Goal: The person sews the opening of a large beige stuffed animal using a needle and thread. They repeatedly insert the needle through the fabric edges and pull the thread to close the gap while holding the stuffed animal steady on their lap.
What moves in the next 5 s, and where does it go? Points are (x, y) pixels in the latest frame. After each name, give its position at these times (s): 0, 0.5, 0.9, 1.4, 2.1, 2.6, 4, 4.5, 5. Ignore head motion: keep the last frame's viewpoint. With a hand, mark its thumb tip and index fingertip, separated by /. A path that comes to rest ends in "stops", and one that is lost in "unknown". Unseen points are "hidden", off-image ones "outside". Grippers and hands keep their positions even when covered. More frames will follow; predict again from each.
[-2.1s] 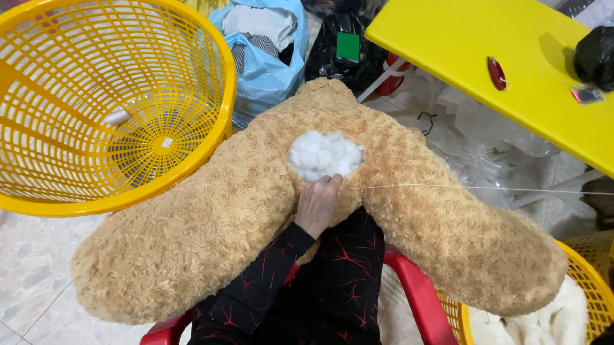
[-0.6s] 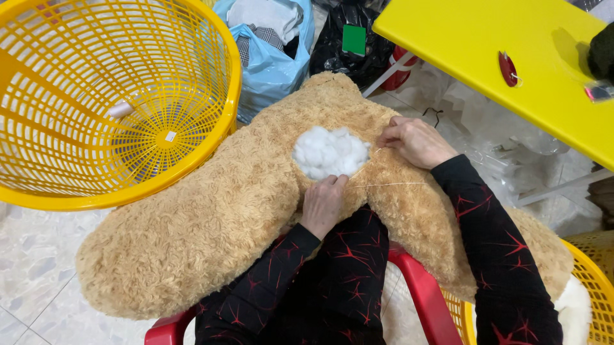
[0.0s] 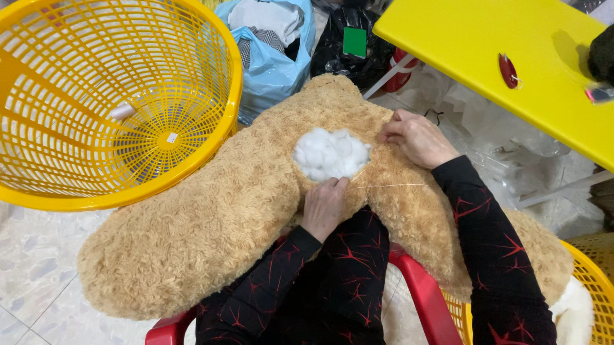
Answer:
large beige stuffed animal: (326, 176) (326, 177) (327, 178) (326, 177) (325, 178) (322, 175) (332, 191) stops
needle with white thread: (393, 185) (394, 185) (394, 185) (396, 184) (401, 187) (406, 184) (331, 272) (307, 313) (331, 290)
left hand: (338, 192)/(342, 185) (339, 192)/(343, 185) (340, 192)/(344, 186) (340, 194)/(345, 185) (355, 196)/(352, 196) (372, 157)/(370, 157) (320, 240)/(313, 226) (283, 275)/(276, 276) (295, 287)/(300, 281)
right hand: (388, 139)/(384, 137) (392, 139)/(380, 137) (380, 145)/(376, 143) (378, 142)/(373, 139) (380, 144)/(379, 139) (382, 140)/(381, 136) (363, 285)/(355, 296) (348, 316)/(345, 327) (372, 267)/(360, 257)

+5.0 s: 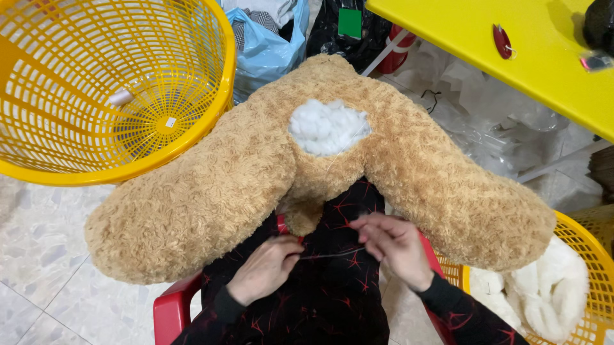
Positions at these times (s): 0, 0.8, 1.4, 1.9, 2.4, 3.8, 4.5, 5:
needle with white thread: (329, 256) (418, 151) (446, 134) (443, 113) (384, 76) (367, 133) stops
left hand: (295, 255)/(299, 251) (353, 128)/(348, 138) (421, 160)/(420, 150) (425, 137)/(428, 147) (311, 42)/(305, 40) (361, 146)/(360, 144) (357, 149)/(354, 137) (357, 147)/(358, 142)
right hand: (368, 231)/(356, 223) (488, 73)/(491, 76) (497, 80)/(498, 80) (467, 92)/(466, 92) (473, 107)/(470, 107) (376, 125)/(374, 126) (375, 127)/(369, 125) (375, 129)/(369, 125)

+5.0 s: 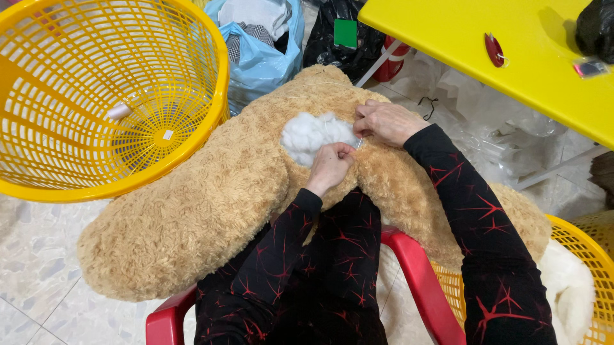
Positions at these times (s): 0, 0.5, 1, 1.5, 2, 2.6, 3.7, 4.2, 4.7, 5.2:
needle with white thread: (360, 144) (361, 144) (360, 144) (355, 149) (353, 152) (352, 171) (352, 229) (359, 216) (366, 219) (368, 224)
left hand: (350, 158)/(352, 152) (352, 159)/(352, 152) (350, 159)/(354, 152) (353, 158)/(355, 153) (353, 159)/(355, 156) (352, 163)/(355, 157) (356, 315)/(359, 301) (334, 165)/(338, 157) (333, 138)/(346, 128) (358, 156)/(349, 138)
right hand: (367, 140)/(361, 136) (370, 137)/(365, 137) (373, 135)/(363, 139) (365, 142)/(356, 140) (356, 147)/(352, 138) (346, 206)/(347, 205) (350, 220)/(359, 224) (360, 272)/(371, 274) (386, 298)/(384, 299) (382, 302)/(381, 303)

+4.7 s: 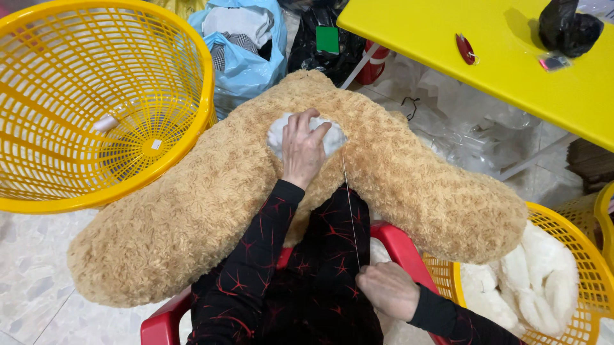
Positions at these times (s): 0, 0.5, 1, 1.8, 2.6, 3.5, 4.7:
large beige stuffed animal: (302, 163) (302, 167) (304, 167) (286, 169) stops
needle with white thread: (351, 213) (353, 217) (350, 222) (339, 236) (333, 225) stops
left hand: (315, 136)/(326, 126) (340, 152)/(331, 137) (330, 150)/(323, 146) (321, 152)/(329, 137) (323, 133)/(326, 125) (332, 122)/(331, 131) (325, 124)/(325, 131)
right hand: (373, 288)/(372, 288) (370, 291)/(369, 292) (363, 298)/(364, 297) (394, 205)/(383, 198) (368, 120)/(364, 116) (352, 120)/(351, 116) (347, 119)/(345, 117)

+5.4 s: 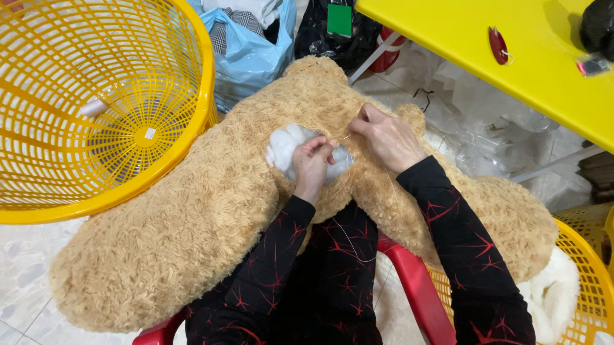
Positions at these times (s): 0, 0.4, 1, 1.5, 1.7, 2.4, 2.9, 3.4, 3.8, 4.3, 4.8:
large beige stuffed animal: (293, 179) (292, 179) (291, 180) (294, 181) (294, 181) (294, 180) (292, 180) (306, 187) (306, 197) stops
needle with white thread: (350, 241) (349, 241) (350, 242) (350, 243) (352, 243) (350, 243) (351, 244) (313, 247) (306, 282) (322, 240) (318, 269)
left hand: (332, 145)/(334, 145) (333, 144)/(335, 144) (334, 145)/(336, 143) (334, 140)/(336, 140) (336, 138)/(336, 137) (336, 138)/(336, 136) (333, 137)/(337, 135) (338, 159)/(333, 152) (316, 205)/(314, 204) (302, 263)/(308, 267) (302, 264)/(307, 269)
right hand: (364, 135)/(353, 130) (360, 135)/(352, 131) (357, 134)/(350, 131) (351, 133)/(344, 129) (351, 131)/(347, 128) (349, 141)/(352, 136) (348, 158)/(345, 154) (291, 320)/(289, 320) outside outside (349, 269)/(351, 265)

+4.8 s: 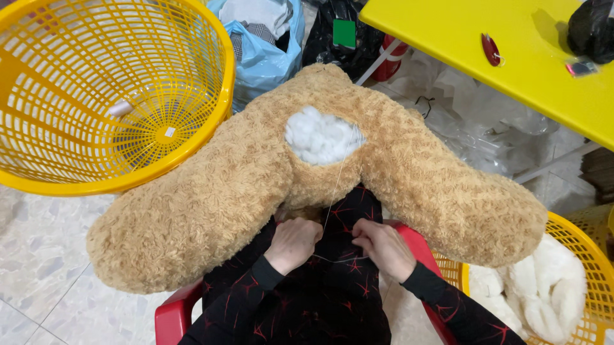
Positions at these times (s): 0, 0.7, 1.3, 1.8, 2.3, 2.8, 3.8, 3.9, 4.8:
large beige stuffed animal: (319, 166) (319, 166) (310, 159) (313, 151) stops
needle with white thread: (326, 240) (328, 244) (331, 235) (351, 193) (352, 195) (348, 207) (338, 233) (337, 231) (335, 229)
left hand: (310, 236)/(315, 241) (336, 162)/(337, 162) (347, 150)/(347, 149) (343, 143)/(349, 135) (341, 138)/(346, 131) (355, 139)/(350, 138) (345, 150)/(350, 155) (345, 149)/(351, 154) (347, 166)/(351, 171)
right hand: (355, 238)/(356, 235) (347, 183)/(346, 184) (352, 188)/(353, 190) (353, 221)/(354, 222) (356, 266)/(358, 268) (352, 271)/(355, 271) (357, 154)/(371, 113) (362, 161)/(369, 113) (368, 138)/(367, 136)

